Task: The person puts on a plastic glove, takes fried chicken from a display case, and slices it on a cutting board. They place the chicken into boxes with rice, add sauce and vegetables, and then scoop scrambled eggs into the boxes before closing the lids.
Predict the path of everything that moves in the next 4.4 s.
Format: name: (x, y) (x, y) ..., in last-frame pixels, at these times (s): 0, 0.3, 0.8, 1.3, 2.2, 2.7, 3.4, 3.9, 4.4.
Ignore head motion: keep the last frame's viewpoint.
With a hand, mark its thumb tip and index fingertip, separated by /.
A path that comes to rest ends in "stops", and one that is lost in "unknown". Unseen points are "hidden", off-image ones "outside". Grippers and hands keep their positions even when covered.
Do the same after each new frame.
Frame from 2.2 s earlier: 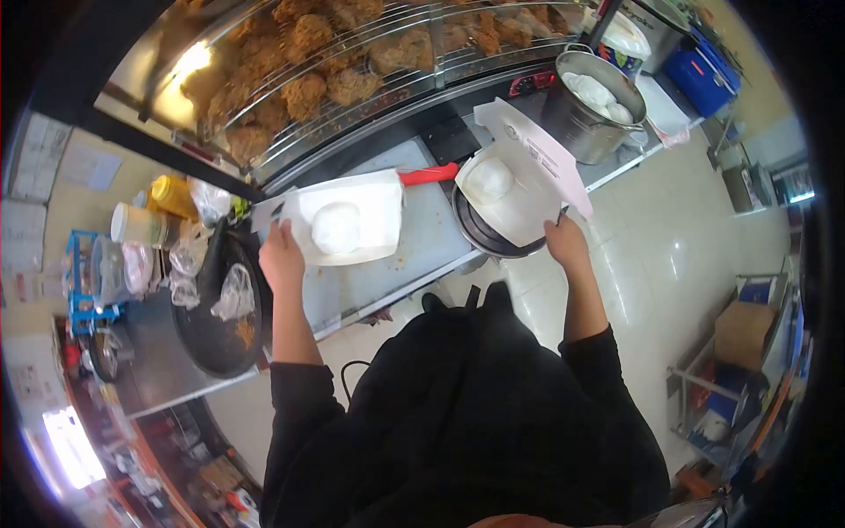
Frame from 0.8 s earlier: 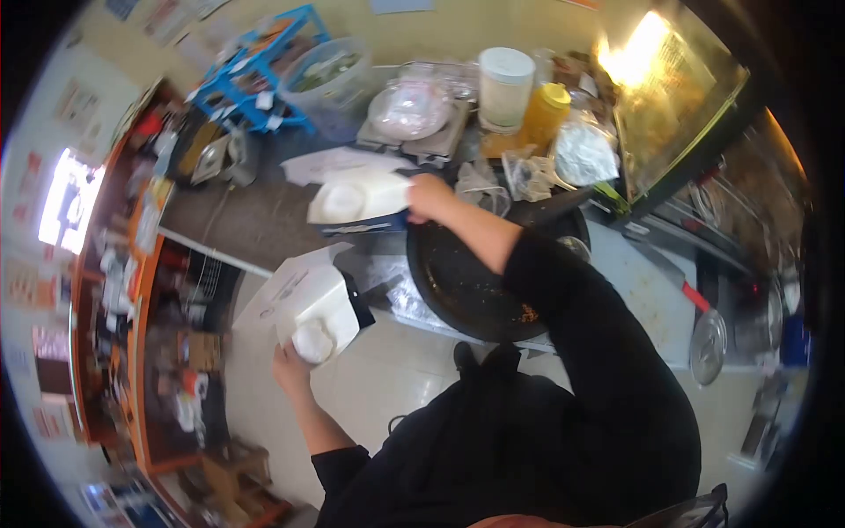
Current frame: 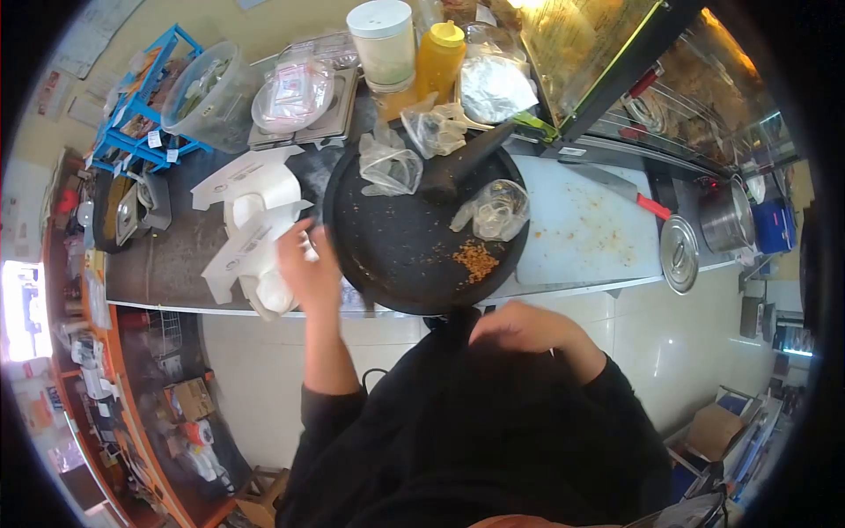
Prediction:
clear plastic glove: (494, 211) (477, 211) (645, 219) (676, 187) (695, 189) (737, 196) (762, 173) (782, 140) (775, 126)
sliding glass door with red handle: (721, 121) (721, 121) (721, 121) (721, 121) (721, 121) (721, 121) (697, 115) (663, 110) (663, 110)
left hand: (322, 233)/(310, 229) (538, 221)/(528, 207) (664, 212)/(658, 205) (718, 220)/(718, 208) (715, 231)/(720, 226) (726, 252)/(735, 248) (664, 214)/(667, 207) (658, 211)/(657, 205) (653, 202)/(649, 197)
right hand: (506, 339)/(476, 334) (753, 424)/(739, 452) (687, 237)/(686, 225) (702, 224)/(702, 210) (735, 197)/(713, 169) (763, 192)/(758, 176) (769, 160)/(764, 154) unknown

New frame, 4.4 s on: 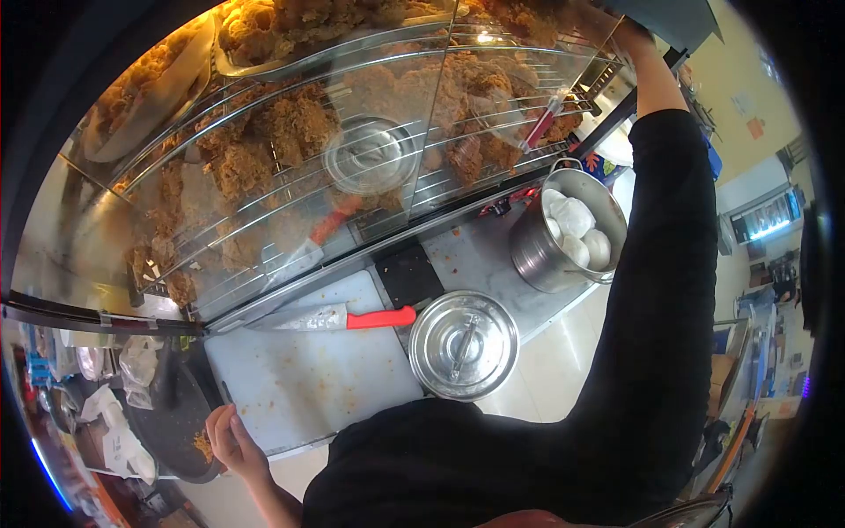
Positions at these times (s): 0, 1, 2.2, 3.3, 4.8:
clear plastic glove: (601, 26) (660, 80) (328, 370) (432, 401) (383, 411)
dark golden fried chicken piece: hidden (631, 57) (251, 431) (283, 416) (302, 404)
golden fried chicken piece: hidden (625, 45) (285, 383) (288, 380) (263, 387)
red-handled knife: (338, 319) (338, 319) (338, 319) (367, 355) (323, 375)
left hand: (232, 417)/(232, 409) (231, 420)/(231, 412) (225, 457)/(220, 448) (286, 426)/(274, 373) (297, 424)/(270, 400)
right hand: (594, 12)/outside (637, 63)/(643, 36) (308, 375)/(302, 357) (394, 394)/(414, 386) (352, 411)/(372, 400)

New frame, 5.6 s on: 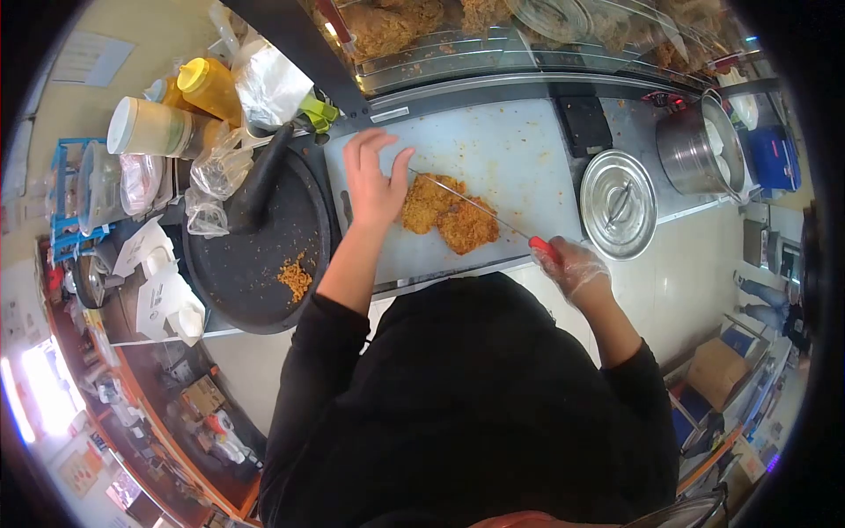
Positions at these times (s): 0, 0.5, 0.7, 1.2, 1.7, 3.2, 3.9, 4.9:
clear plastic glove: (572, 267) (561, 258) (550, 256) (556, 266) (528, 251) (553, 245) (481, 226) (228, 325)
dark golden fried chicken piece: (467, 226) (467, 226) (467, 226) (467, 226) (467, 226) (467, 226) (450, 223) (233, 287)
red-handled knife: (496, 219) (488, 216) (482, 215) (477, 224) (461, 215) (471, 212) (494, 149) (494, 149)
left hand: (409, 153)/(398, 141) (433, 132)/(437, 125) (429, 134)/(434, 128) (408, 129)/(413, 123) (395, 136)/(398, 127) (358, 208)/(356, 203) (393, 369)/(373, 362) (309, 381)/(305, 377)
right hand: (536, 253)/(554, 255) (520, 241)/(542, 249) (510, 237)/(534, 245) (509, 249)/(533, 253) (489, 240)/(512, 240) (507, 236)/(531, 232) (450, 250)/(456, 184) (196, 296)/(192, 283)

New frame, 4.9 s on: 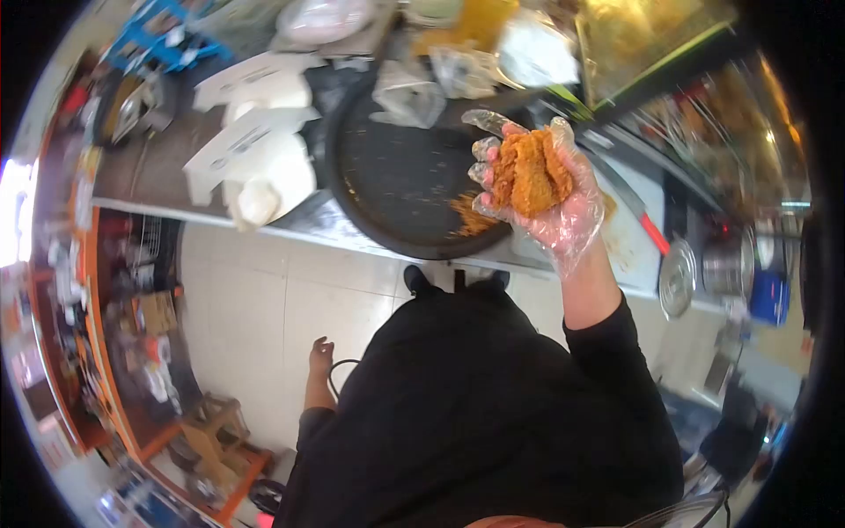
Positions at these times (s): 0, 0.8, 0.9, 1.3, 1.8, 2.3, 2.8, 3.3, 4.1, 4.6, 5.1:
clear plastic glove: (554, 198) (361, 105) (365, 111) (373, 133) (686, 194) (614, 225) (601, 213) (568, 232) (468, 55) (346, 88) (454, 158)
dark golden fried chicken piece: (531, 170) (288, 179) stops
golden fried chicken piece: (589, 212) (589, 212) (589, 212) (589, 212) (589, 212) (587, 213) (582, 211) (569, 218) (382, 54) (283, 118) (282, 103)
left hand: (332, 343)/(324, 337) (371, 380)/(367, 378) (367, 371)/(364, 368) (357, 362)/(355, 360) (359, 350)/(353, 347) (383, 343)/(379, 337) (406, 358)/(400, 352) (408, 359)/(402, 355) (317, 328)/(319, 337) (305, 336)/(307, 337) (337, 231)/(296, 214)
right hand: (566, 145)/(507, 130) (285, 137)/(280, 130) (293, 136)/(288, 133) (305, 147)/(289, 146) (652, 150)/(651, 140) (618, 208)/(615, 195) (608, 200)/(608, 184) (567, 230)/(574, 207) (359, 30)/(360, 31) (275, 125)/(262, 104) (373, 116)/(390, 93)

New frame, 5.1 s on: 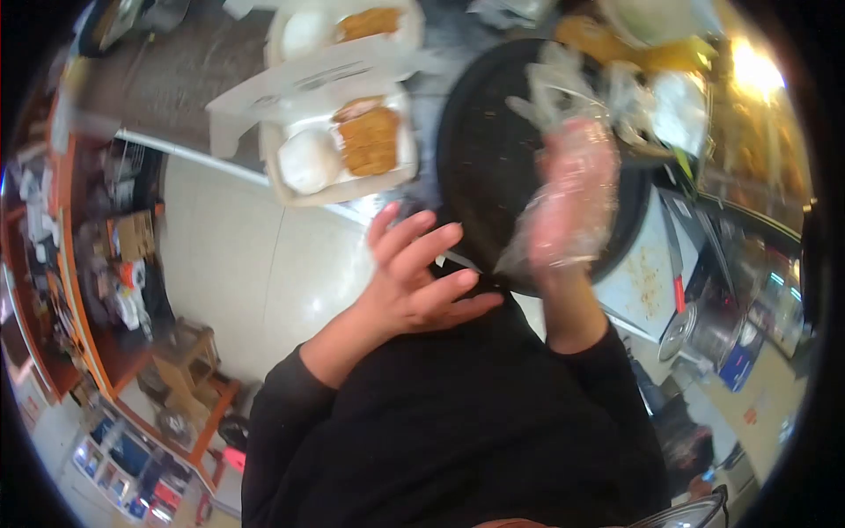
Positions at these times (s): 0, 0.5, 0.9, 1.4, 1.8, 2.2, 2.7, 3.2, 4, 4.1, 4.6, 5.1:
white paper takeaway box with rice: (333, 132) (333, 132) (333, 132) (333, 132) (333, 132) (333, 132) (297, 135) (167, 109) (143, 65) stops
white paper takeaway box with rice: (341, 29) (341, 29) (341, 29) (341, 29) (341, 29) (341, 29) (341, 29) (330, 12) (191, 79) stops
clear plastic glove: (574, 185) (616, 228) (667, 229) (667, 229) (667, 229) hidden hidden hidden hidden hidden hidden hidden
sliding glass door with red handle: hidden (786, 341) (776, 296) (771, 282) hidden hidden hidden hidden hidden hidden hidden hidden
dark golden fried chicken piece: (368, 137) (368, 137) (368, 137) (368, 137) (368, 137) (368, 137) (368, 137) (193, 103) (169, 51) stops
golden fried chicken piece: (368, 24) (368, 24) (368, 24) (368, 24) (368, 24) (368, 24) (368, 24) (351, 30) (191, 68) stops
left hand: (481, 285)/(456, 276) (675, 247)/(707, 228) (704, 279)/(709, 270) (457, 316)/(452, 304) (386, 340)/(378, 343) (291, 351)/(288, 348) (220, 220)/(224, 204) (140, 140)/(147, 147) (107, 155)/(114, 158) (107, 162)/(112, 162) (132, 171)/(134, 177) (136, 171)/(137, 178)
right hand: (590, 165)/(597, 125) (681, 335)/(701, 307) (757, 328)/(767, 326) (756, 332)/(757, 334) (731, 291)/(732, 291) (419, 225)/(424, 196) (356, 125)/(378, 137) (246, 35)/(259, 25) unknown

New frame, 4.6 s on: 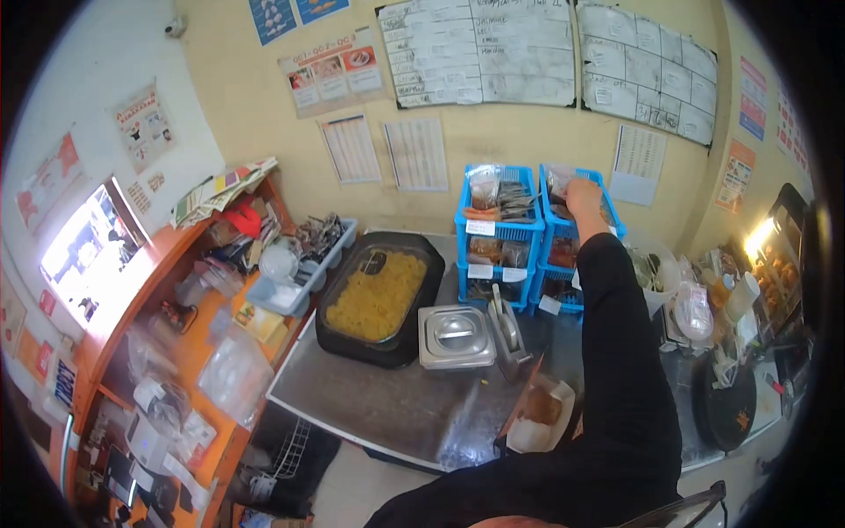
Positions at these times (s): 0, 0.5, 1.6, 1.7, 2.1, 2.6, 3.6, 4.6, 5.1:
small dark sauce packet: hidden hidden hidden hidden hidden (562, 307) (607, 447) stops
clear bag of green vegetables: hidden hidden hidden hidden hidden hidden (627, 269) (649, 253) (614, 383)
clear bag of green vegetables: hidden hidden hidden hidden hidden hidden hidden (658, 263) (646, 394)
left hand: (379, 499)/(378, 504) (383, 500)/(382, 506) (387, 526)/outside (388, 525)/outside (391, 523)/outside outside outside (605, 419)/(602, 405) (611, 387)/(604, 376)
right hand: (569, 194)/(569, 191) (579, 191)/(573, 182) (512, 261)/(509, 258) (506, 258)/(506, 256) (507, 249)/(507, 249) (579, 298)/(569, 295) (643, 272)/(643, 264) (657, 242)/(651, 238) (649, 373)/(639, 371)

